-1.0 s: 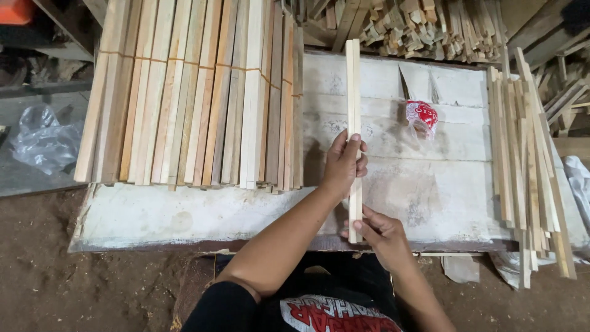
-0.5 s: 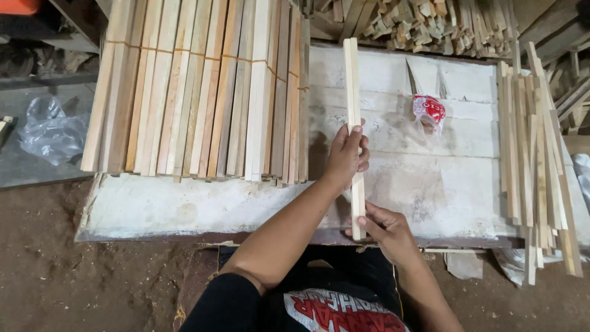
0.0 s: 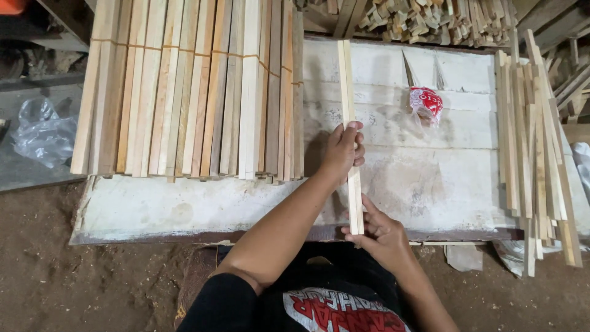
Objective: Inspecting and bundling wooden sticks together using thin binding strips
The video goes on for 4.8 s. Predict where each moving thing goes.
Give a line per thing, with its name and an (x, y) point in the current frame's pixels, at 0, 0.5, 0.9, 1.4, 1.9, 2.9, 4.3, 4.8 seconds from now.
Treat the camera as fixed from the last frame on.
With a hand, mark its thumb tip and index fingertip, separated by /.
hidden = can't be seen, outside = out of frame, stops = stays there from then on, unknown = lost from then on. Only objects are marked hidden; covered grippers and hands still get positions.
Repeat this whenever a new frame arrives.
small bunch of pale wooden sticks: (350, 137) (345, 138) (349, 149) (351, 151) (350, 151) (367, 156) (367, 160) (365, 164)
thin orange rubber band: hidden hidden hidden hidden hidden hidden (384, 124) (397, 103)
left hand: (354, 122)/(362, 128) (346, 122)/(356, 129) (352, 131)/(359, 137) (357, 134)/(362, 139) (358, 133)/(361, 139) (383, 153)/(381, 160) (374, 151)/(378, 165) (373, 158)/(377, 173)
right hand: (348, 239)/(362, 194) (364, 208)/(364, 185) (423, 120)/(420, 111) (426, 120)/(427, 124) (425, 120)/(425, 122) (396, 154)/(389, 136) (408, 122)/(416, 105) (397, 74)/(401, 71)

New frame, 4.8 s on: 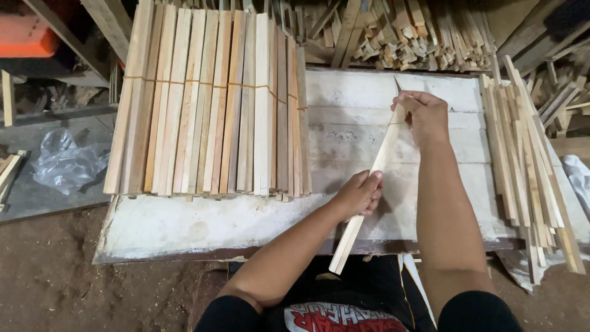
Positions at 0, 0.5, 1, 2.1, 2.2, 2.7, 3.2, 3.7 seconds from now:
small bunch of pale wooden sticks: (372, 179) (368, 176) (363, 174) (410, 156) (410, 155) (407, 155) (416, 158) (427, 154)
thin orange rubber band: (396, 123) (381, 133) (372, 145) (417, 145) (416, 146) (407, 149) (416, 152) (429, 150)
left hand: (379, 173)/(383, 187) (373, 166)/(378, 180) (371, 164)/(375, 177) (390, 187)/(388, 199) (389, 187)/(387, 200) (388, 186)/(386, 198) (392, 191)/(390, 198) (363, 227)/(363, 220)
right hand: (395, 97)/(398, 94) (374, 140)/(366, 144) (365, 145)/(361, 144) (433, 134)/(411, 133) (433, 132)/(413, 129) (412, 149)/(407, 151) (418, 150)/(418, 156) (435, 143)/(439, 155)

